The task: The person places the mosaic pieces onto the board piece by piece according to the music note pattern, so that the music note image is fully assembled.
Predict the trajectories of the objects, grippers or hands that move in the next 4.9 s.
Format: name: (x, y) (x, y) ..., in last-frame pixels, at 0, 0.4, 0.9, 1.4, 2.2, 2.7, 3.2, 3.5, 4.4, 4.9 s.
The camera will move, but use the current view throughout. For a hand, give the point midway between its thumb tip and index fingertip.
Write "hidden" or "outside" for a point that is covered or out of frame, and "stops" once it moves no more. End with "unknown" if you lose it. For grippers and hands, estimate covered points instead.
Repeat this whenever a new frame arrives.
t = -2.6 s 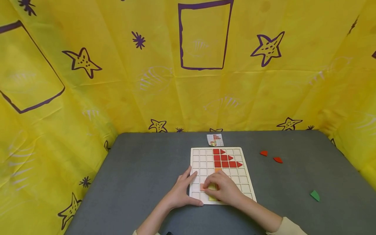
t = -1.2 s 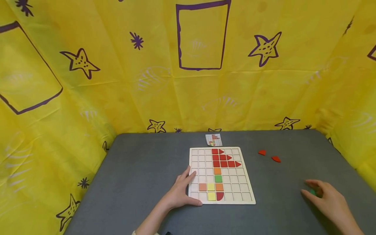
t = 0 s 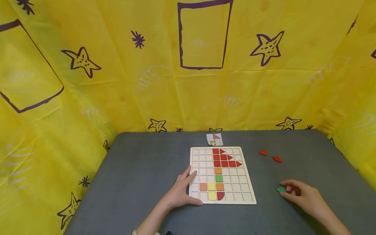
green quarter-circle tile: (281, 189) (276, 188) (238, 189) (210, 195) (204, 195) stops
right hand: (280, 192) (273, 190) (236, 193) (208, 199) (203, 200) (214, 193) (251, 169) (267, 163) (277, 159) (274, 158)

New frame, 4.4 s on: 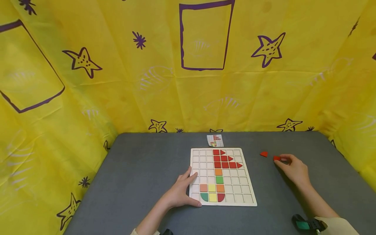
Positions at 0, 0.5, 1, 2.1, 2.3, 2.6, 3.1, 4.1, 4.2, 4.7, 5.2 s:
red quarter-circle tile: (277, 159) (274, 157) (274, 156) (214, 176) (212, 178) stops
red quarter-circle tile: (264, 154) (264, 154) (264, 154) (264, 154) (264, 154) (264, 154) (264, 154) (264, 153) (264, 154) (259, 155) (226, 169)
right hand: (278, 160) (274, 159) (272, 158) (211, 180) (209, 182) (209, 182) (220, 172) (266, 155) (266, 155) (261, 158) (227, 172)

